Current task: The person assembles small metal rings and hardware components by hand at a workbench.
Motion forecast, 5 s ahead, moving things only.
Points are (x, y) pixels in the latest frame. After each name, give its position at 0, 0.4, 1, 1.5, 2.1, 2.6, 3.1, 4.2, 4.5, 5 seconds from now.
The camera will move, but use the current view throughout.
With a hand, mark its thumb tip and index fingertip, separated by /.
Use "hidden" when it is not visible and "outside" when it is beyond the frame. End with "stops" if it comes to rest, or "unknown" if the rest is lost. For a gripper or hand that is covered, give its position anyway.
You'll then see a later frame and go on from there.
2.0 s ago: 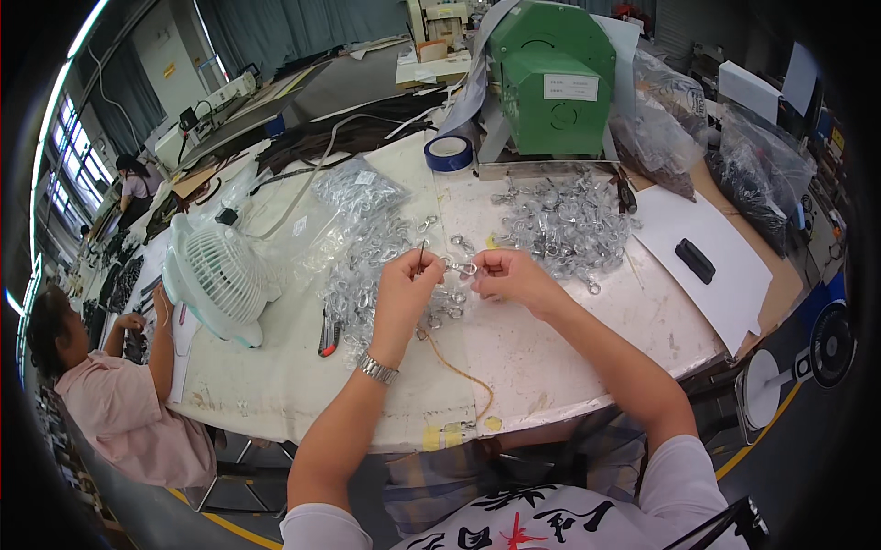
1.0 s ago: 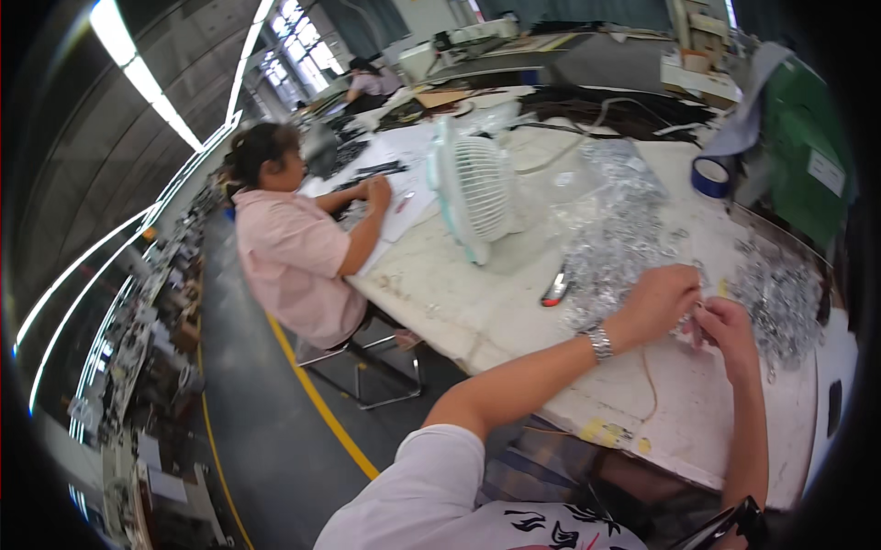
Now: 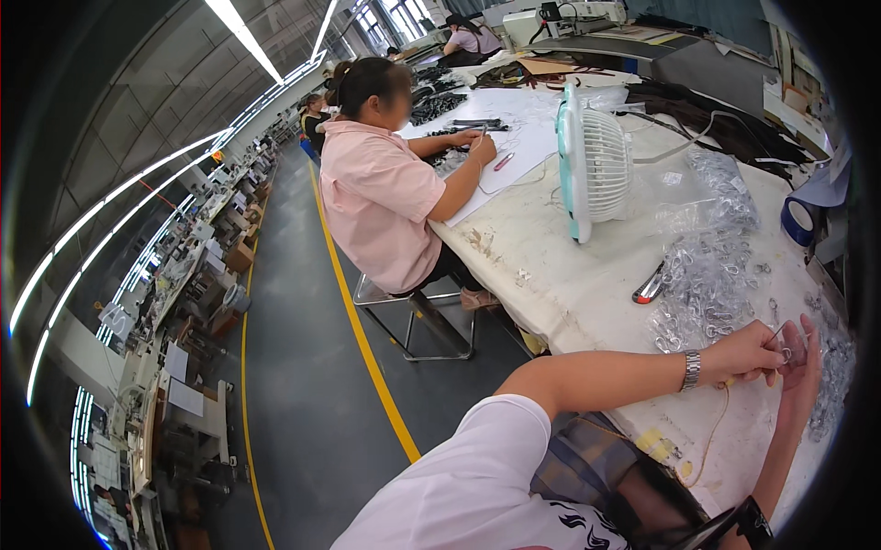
thin needle tool with yellow cord: (774, 335) (775, 320) (772, 323) (749, 306) (753, 303) (765, 325) (764, 299) (770, 304) (774, 322) (769, 348)
silver snap hook in clear wrap: (786, 353) (786, 340) (784, 340) (771, 326) (777, 336) (776, 337) (783, 335) (773, 352) (776, 342) (773, 348)
left hand: (779, 360)/(771, 369) (777, 349)/(769, 354) (778, 345)/(769, 353) (768, 318)/(765, 325) (770, 327)/(772, 327) (772, 336)/(775, 324) (777, 318)/(775, 328) (776, 339)/(772, 337) (767, 329)/(764, 337) (760, 359)/(769, 366)
right hand: (813, 334)/(799, 320) (803, 339)/(793, 326) (798, 337)/(790, 332) (799, 337)/(788, 332) (794, 341)/(780, 338) (790, 343)/(779, 342) (794, 337)/(787, 337) (778, 353)/(770, 358) (784, 346)/(775, 359) (778, 351)/(771, 349)

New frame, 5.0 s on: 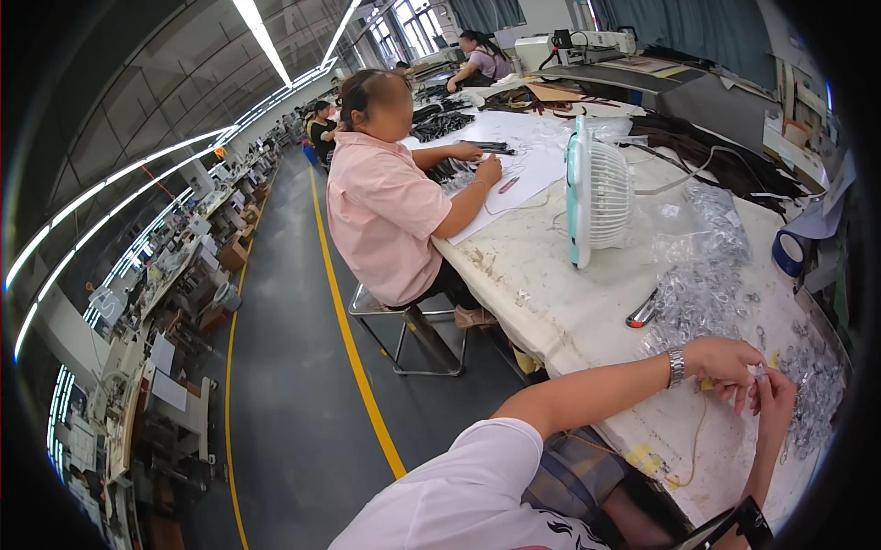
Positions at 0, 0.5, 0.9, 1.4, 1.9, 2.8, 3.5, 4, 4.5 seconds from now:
thin needle tool with yellow cord: (754, 371) (760, 360) (758, 327) (758, 323) (758, 323) (762, 338) (756, 327) (761, 346) (761, 341)
silver snap hook in clear wrap: hidden hidden hidden hidden (736, 378) (765, 362) stops
left hand: (746, 381)/(755, 388) (756, 363)/(755, 370) (757, 333)/(751, 347) (757, 328)/(753, 341) (757, 332)/(753, 342) (755, 351)/(747, 353) (756, 343)/(748, 350) (760, 356)/(750, 357) (751, 351)/(750, 351)
right hand: (764, 375)/(756, 373) (770, 370)/(762, 378) (758, 398)/(772, 365) (732, 387)/(740, 365) (743, 381)/(743, 375) (768, 368)/(768, 358) (769, 366)/(769, 363) (770, 368)/(768, 364) (769, 369)/(765, 371)

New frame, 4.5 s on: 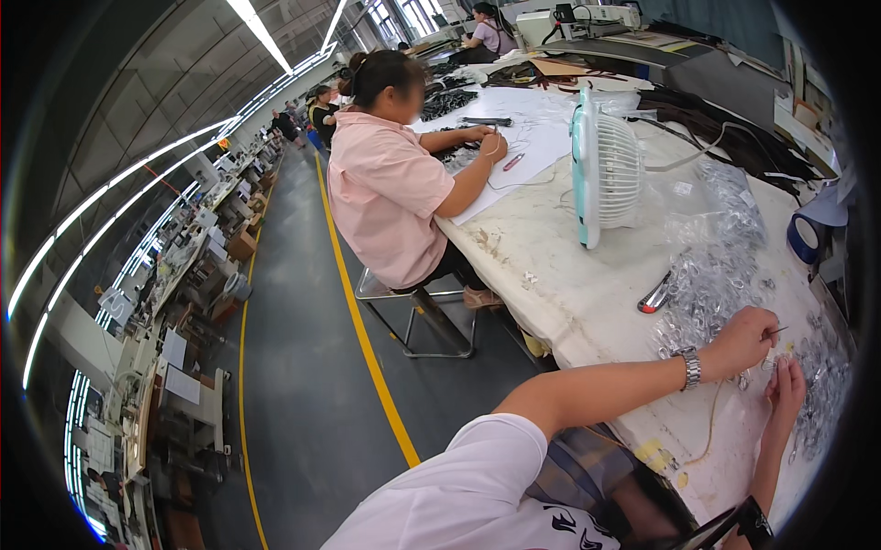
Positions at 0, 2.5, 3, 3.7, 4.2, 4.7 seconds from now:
thin needle tool with yellow cord: (776, 331) (777, 359) (777, 352) (779, 351) (779, 354) (778, 346)
silver snap hook in clear wrap: (785, 356) (784, 380) (786, 374) (788, 374) (787, 372) (789, 366)
left hand: (766, 342)/(764, 342) (765, 394)/(761, 393) (770, 384)/(764, 385) (776, 381)/(769, 382) (776, 383)/(768, 385) (779, 372)/(773, 374)

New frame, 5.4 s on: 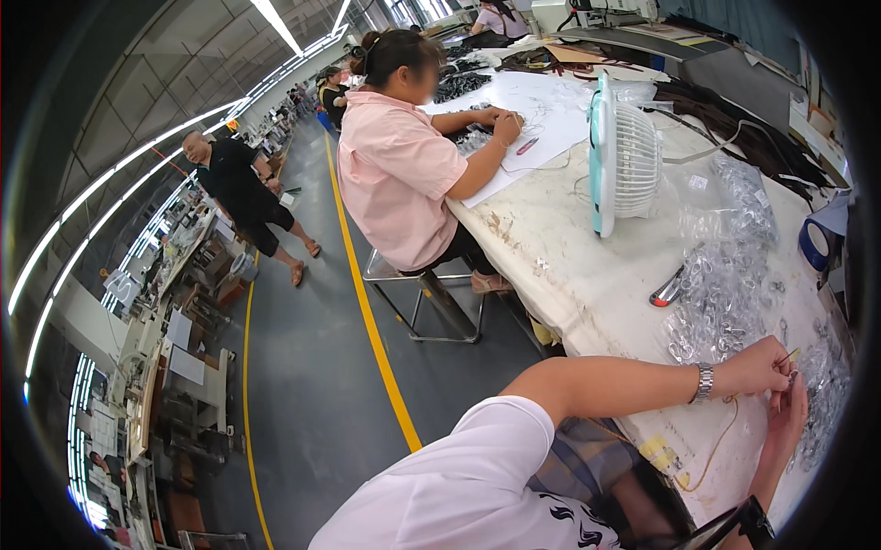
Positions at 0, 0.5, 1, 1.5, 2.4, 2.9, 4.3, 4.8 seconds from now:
left hand: (780, 385)/(774, 388) (780, 386)/(773, 388) (781, 383)/(772, 388) (784, 396)/(777, 399) (763, 351)/(762, 358) unknown
right hand: (801, 381)/(793, 370) (802, 381)/(794, 368) (800, 380)/(790, 371) (803, 395)/(797, 384) (764, 400)/(753, 405) (746, 427)/(741, 418) (751, 397)/(745, 404) (779, 354)/(771, 352)

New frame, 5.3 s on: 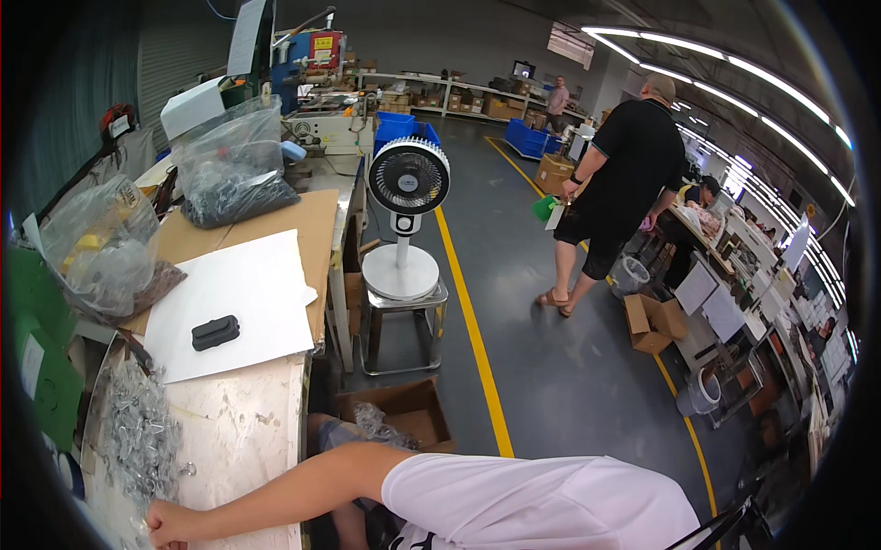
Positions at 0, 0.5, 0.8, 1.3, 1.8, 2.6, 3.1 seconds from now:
right hand: (154, 541)/(163, 546) (146, 521)/(158, 535) (146, 517)/(154, 526) (152, 524)/(158, 533) (163, 545)/(161, 549) outside outside

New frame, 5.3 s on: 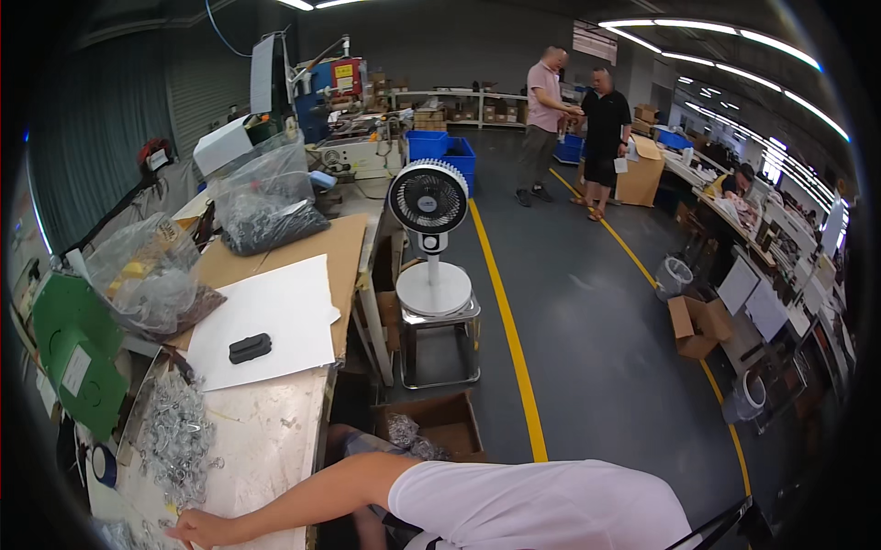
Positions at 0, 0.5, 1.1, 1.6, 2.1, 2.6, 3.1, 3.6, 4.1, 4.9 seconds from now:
silver snap hook in clear wrap: hidden hidden outside (190, 547) outside hidden hidden hidden hidden hidden
right hand: (164, 527)/(193, 544) outside outside (190, 541)/(190, 548) outside (191, 534)/(187, 529) outside (191, 547)/(192, 547) (186, 547)/(189, 547) (187, 536)/(191, 534)

